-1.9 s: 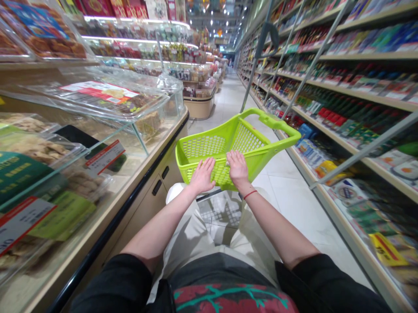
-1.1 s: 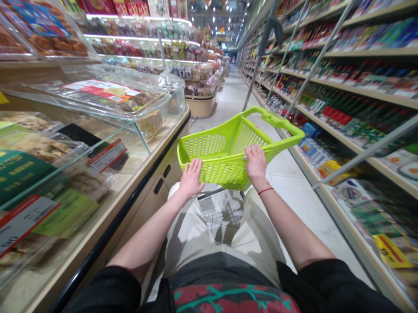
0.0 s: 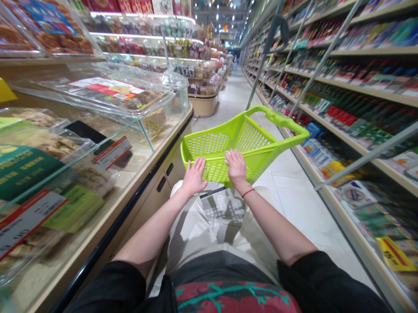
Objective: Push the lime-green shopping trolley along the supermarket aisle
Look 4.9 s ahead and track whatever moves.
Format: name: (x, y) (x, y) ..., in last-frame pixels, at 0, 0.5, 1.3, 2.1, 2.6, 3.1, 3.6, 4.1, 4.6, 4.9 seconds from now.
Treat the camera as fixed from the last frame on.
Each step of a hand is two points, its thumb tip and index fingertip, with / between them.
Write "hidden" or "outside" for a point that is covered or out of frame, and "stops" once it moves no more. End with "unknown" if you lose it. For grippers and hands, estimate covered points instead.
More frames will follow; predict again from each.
small white wipe: (227, 160) (229, 160) (210, 163) (195, 163) (225, 159) (195, 163) (208, 161) (191, 164) (202, 163) (190, 166)
left hand: (206, 180)/(206, 159) (205, 180)/(206, 159) (204, 180)/(203, 159) (197, 180)/(195, 160) (197, 179)/(194, 160) (196, 180)/(194, 160) (190, 176)/(187, 159) (186, 175)/(188, 160) stops
right hand: (231, 163)/(225, 153) (234, 163)/(226, 153) (217, 166)/(208, 157) (200, 165)/(192, 158) (229, 163)/(224, 152) (201, 167)/(190, 159) (213, 164)/(206, 156) (195, 167)/(187, 161) (206, 165)/(200, 158) (196, 170)/(187, 163)

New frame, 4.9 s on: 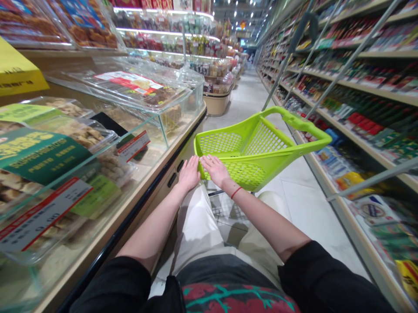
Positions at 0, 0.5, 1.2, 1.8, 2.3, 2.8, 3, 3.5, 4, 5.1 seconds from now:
small white wipe: (202, 163) (227, 158) (225, 161) (224, 161) (225, 160) (244, 158) (252, 155) (233, 158) (255, 154) (246, 156)
left hand: (197, 172)/(200, 157) (200, 172)/(199, 156) (205, 174)/(206, 158) (206, 175)/(205, 158) (208, 176)/(205, 158) (206, 175)/(204, 157) (211, 174)/(208, 156) (217, 175)/(218, 157) (218, 175)/(218, 157) (237, 173)/(240, 153)
right hand: (208, 168)/(200, 160) (233, 163)/(225, 152) (227, 163)/(222, 155) (229, 164)/(222, 158) (227, 161)/(222, 157) (249, 159)/(241, 156) (257, 155)/(251, 151) (236, 160)/(229, 155) (258, 155)/(253, 149) (249, 159)/(244, 152)

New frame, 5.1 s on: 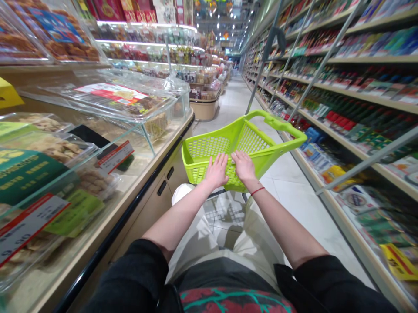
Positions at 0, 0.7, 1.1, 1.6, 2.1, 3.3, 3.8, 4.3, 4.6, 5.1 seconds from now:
small white wipe: (233, 159) (237, 158) (256, 152) (243, 156) (263, 148) (264, 151) (275, 145) (291, 139) (278, 143) (285, 144)
right hand: (236, 161)/(231, 155) (242, 162)/(236, 154) (258, 153)/(253, 149) (245, 159)/(240, 153) (264, 151)/(260, 145) (268, 154)/(260, 148) (275, 149)/(271, 143) (293, 141)/(286, 138) (278, 147)/(275, 143) (285, 147)/(281, 140)

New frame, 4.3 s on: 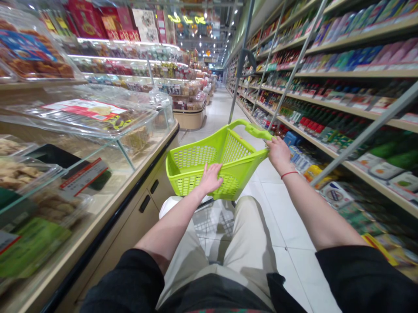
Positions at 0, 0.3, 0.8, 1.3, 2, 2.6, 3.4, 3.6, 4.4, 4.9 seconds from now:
small white wipe: (268, 145) (257, 150) (263, 151) (267, 149) (264, 151) (270, 148) (271, 147) (256, 154) (258, 154) (271, 148)
left hand: (221, 178)/(222, 165) (220, 179)/(221, 165) (220, 178)/(221, 165) (221, 178)/(221, 165) (234, 176)/(235, 160) stops
right hand: (270, 147)/(264, 145) (258, 153)/(255, 150) (264, 154)/(259, 147) (271, 151)/(264, 146) (268, 154)/(261, 147) (274, 150)/(267, 145) (274, 150)/(269, 143) (258, 158)/(252, 151) (264, 158)/(254, 152) (272, 151)/(268, 145)

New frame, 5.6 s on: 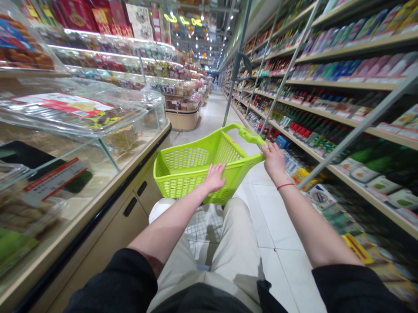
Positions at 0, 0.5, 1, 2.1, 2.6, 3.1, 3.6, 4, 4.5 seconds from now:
right hand: (267, 153)/(261, 147) (263, 158)/(254, 151) (250, 163)/(243, 155) (265, 156)/(257, 150) (251, 162)/(243, 156) (254, 158)/(249, 151) (267, 153)/(261, 147) (247, 163)/(242, 155) (267, 155)/(260, 150)

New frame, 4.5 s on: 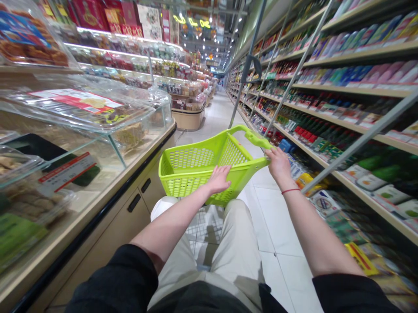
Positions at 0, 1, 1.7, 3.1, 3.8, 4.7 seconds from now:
left hand: (229, 182)/(231, 166) (229, 183)/(230, 166) (228, 183)/(230, 167) (215, 185)/(216, 168) stops
right hand: (271, 158)/(264, 152) (266, 160)/(259, 153) (255, 165)/(249, 157) (246, 165)/(241, 158) (237, 171)/(232, 162) (223, 175)/(219, 165)

